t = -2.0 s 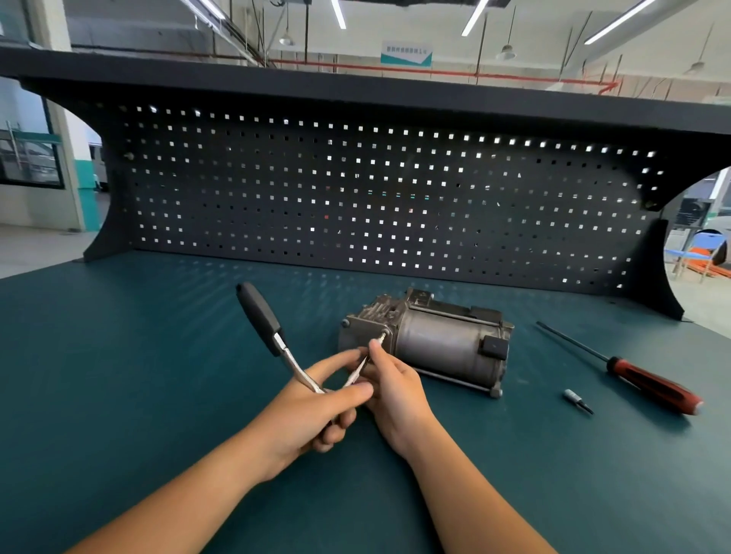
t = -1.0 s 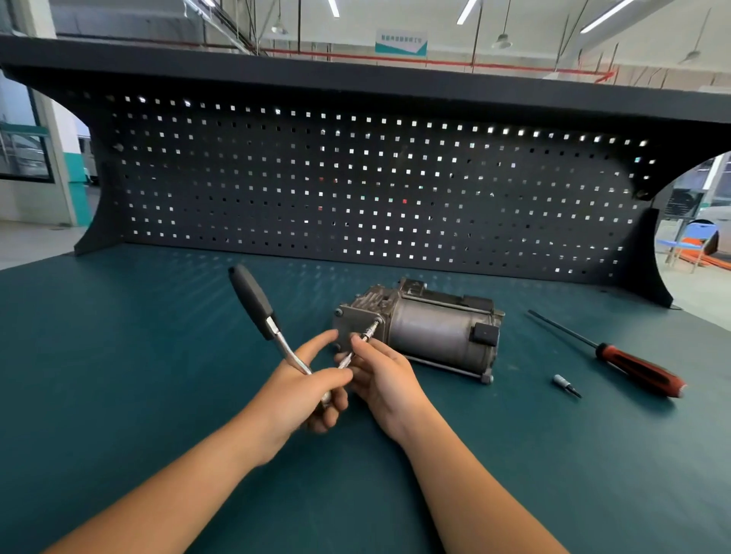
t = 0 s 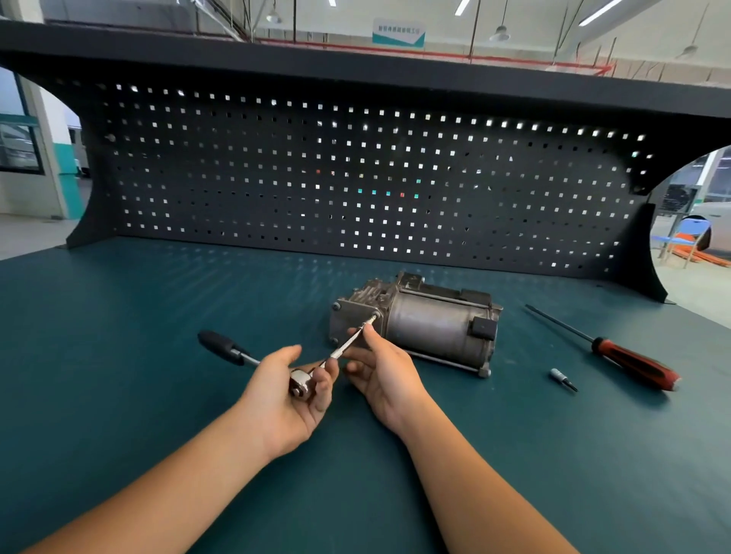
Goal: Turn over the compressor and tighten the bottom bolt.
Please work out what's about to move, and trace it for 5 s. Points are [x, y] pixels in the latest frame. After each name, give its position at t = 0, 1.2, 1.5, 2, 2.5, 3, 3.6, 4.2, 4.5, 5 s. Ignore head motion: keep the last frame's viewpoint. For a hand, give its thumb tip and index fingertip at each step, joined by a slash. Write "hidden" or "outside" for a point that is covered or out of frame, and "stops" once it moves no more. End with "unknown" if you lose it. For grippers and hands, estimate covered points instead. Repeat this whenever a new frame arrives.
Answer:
black-handled ratchet wrench with extension: [258, 363] [285, 363] [287, 360] [289, 377] [278, 356] [290, 376] [277, 362] [281, 362] [284, 357] [288, 346]
left hand: [306, 341]/[339, 360] [353, 386]/[372, 341] [354, 386]/[375, 344] [320, 334]/[337, 342] [312, 319]/[314, 353] [358, 362]/[359, 347] [356, 362]/[359, 332] [352, 367]/[360, 338] [351, 366]/[367, 333] [349, 370]/[378, 340]

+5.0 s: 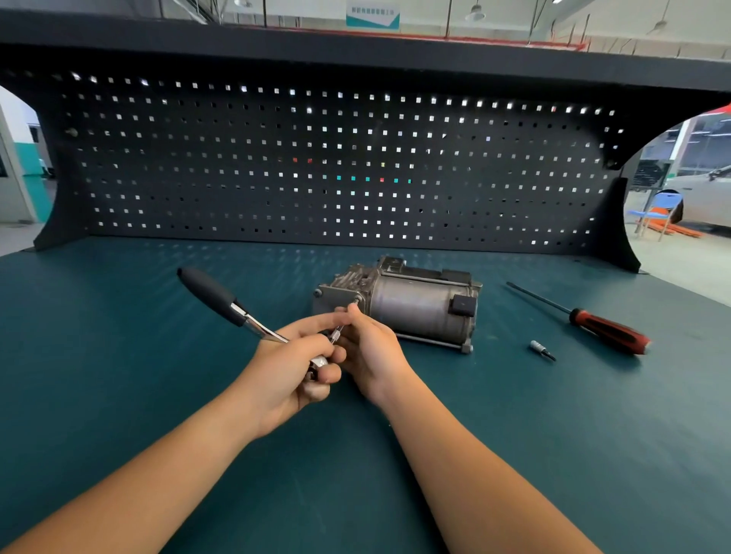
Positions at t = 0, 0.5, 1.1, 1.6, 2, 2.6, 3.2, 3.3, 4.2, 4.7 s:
gray metal compressor: [397, 303] [399, 301] [395, 301] [349, 306] [331, 312] [305, 308] [285, 310] stops
black-handled ratchet wrench with extension: [270, 334] [266, 332] [229, 305] [152, 290] [159, 288] [179, 314] [105, 410] [103, 409] [100, 427] [105, 433]
left hand: [331, 353]/[359, 322] [324, 353]/[349, 327] [276, 338]/[286, 329] [230, 302]/[230, 288] [230, 302]/[238, 300] [255, 322]/[267, 345] [205, 387]/[209, 426] [203, 386]/[207, 424] [179, 380]/[163, 407] [178, 384]/[165, 406]
right hand: [344, 304]/[328, 314] [461, 282]/[467, 276] [437, 317]/[477, 301] [296, 357]/[365, 318] [365, 325]/[387, 285] [314, 345]/[335, 298] [258, 326]/[241, 334] [250, 331]/[236, 331] stops

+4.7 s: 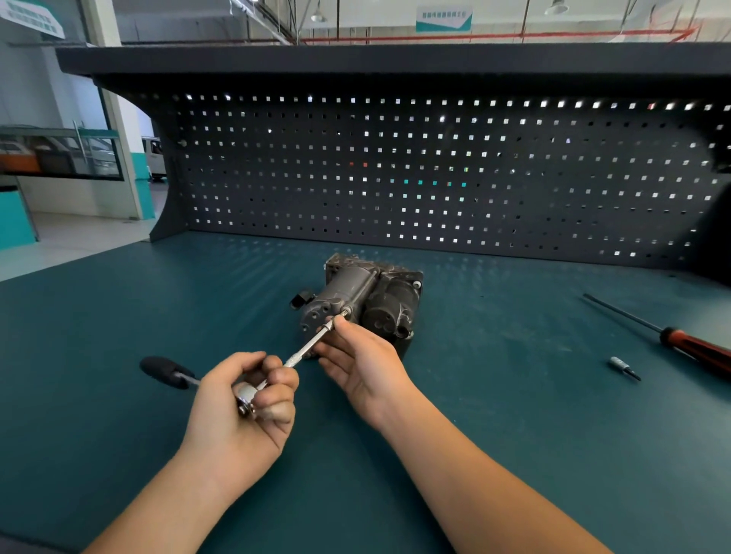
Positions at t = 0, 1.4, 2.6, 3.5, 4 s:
black-handled ratchet wrench with extension: [219, 388] [232, 362] [230, 388] [270, 345] [306, 351]
left hand: [277, 354]/[268, 371] [327, 358]/[336, 351] [322, 391]/[336, 341] [292, 382]/[314, 410] [308, 378]/[335, 397]
right hand: [327, 318]/[318, 320] [365, 334]/[381, 286] [371, 319]/[391, 286] [368, 326]/[391, 285] [367, 326]/[391, 285]

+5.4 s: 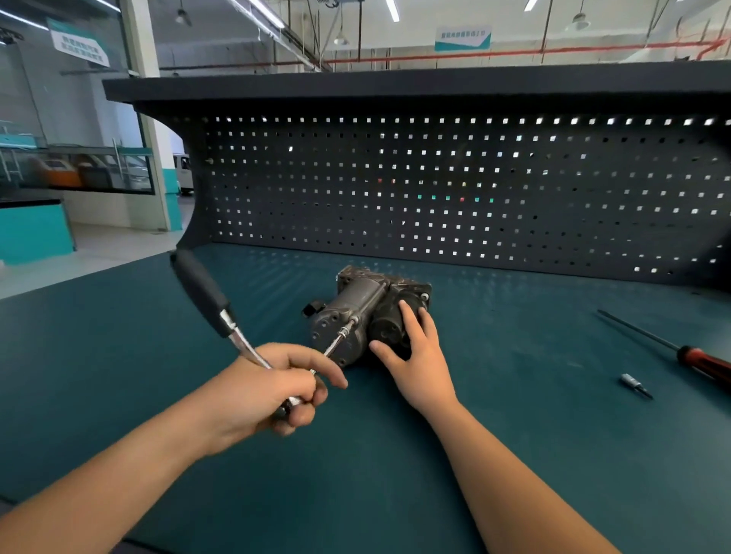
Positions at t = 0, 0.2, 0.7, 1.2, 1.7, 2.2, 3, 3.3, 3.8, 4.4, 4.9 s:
black-handled ratchet wrench with extension: [256, 358] [293, 355] [244, 365] [237, 397] [236, 395] [238, 386] [305, 370] [257, 382] [229, 374] [258, 357] [249, 375]
left hand: [313, 399]/[346, 400] [313, 403]/[337, 426] [316, 384]/[335, 348] [316, 386]/[332, 355] [315, 389]/[332, 364] [316, 387]/[343, 370] [311, 383]/[339, 410] [309, 388]/[336, 357] [311, 382]/[334, 364] [309, 391]/[340, 364] [305, 388]/[328, 356]

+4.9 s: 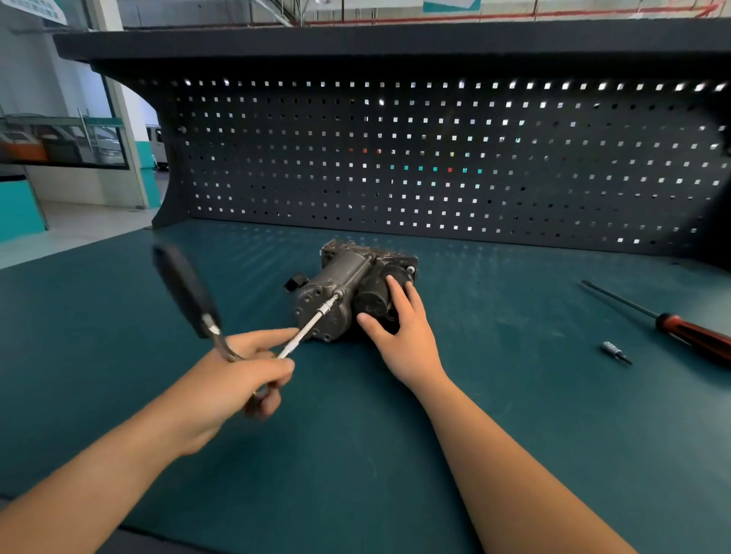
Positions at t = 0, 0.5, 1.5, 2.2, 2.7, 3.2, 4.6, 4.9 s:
black-handled ratchet wrench with extension: [228, 353] [210, 365] [225, 346] [208, 362] [203, 359] [176, 350] [256, 372] [175, 357]
left hand: [288, 364]/[311, 332] [289, 356]/[316, 318] [283, 377]/[300, 389] [239, 384]/[265, 355] [231, 383]/[261, 359] [228, 372]/[252, 352] [270, 375]/[289, 366] [248, 358]/[267, 351]

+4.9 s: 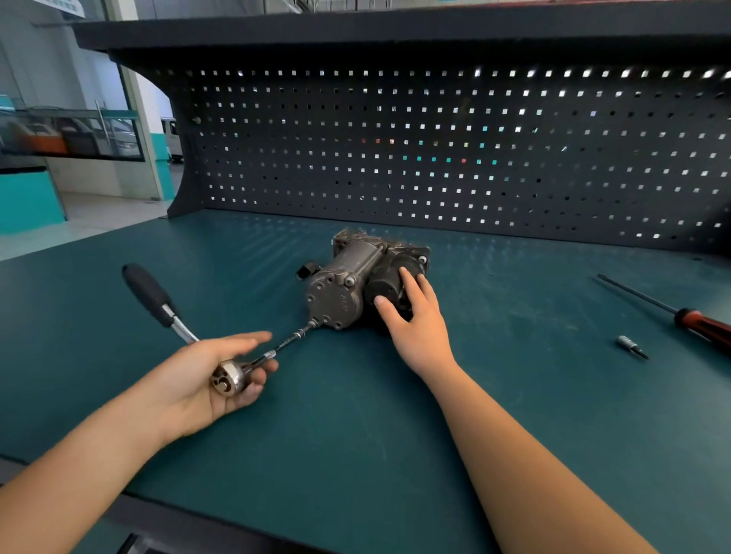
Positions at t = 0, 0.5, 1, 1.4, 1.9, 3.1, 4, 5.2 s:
black-handled ratchet wrench with extension: [191, 339] [215, 350] [273, 362] [254, 354] [191, 336] [242, 348] [204, 349] [199, 340]
left hand: [260, 342]/[279, 336] [272, 382]/[307, 353] [272, 382]/[315, 387] [282, 378]/[311, 346] [249, 318]/[270, 329] [279, 363]/[297, 352] [273, 366]/[296, 344] [269, 353]/[284, 336]
right hand: [377, 294]/[400, 263] [370, 309]/[411, 266] [387, 312]/[415, 270] [385, 312]/[415, 270] [382, 313]/[413, 269] [379, 319]/[414, 283] stops

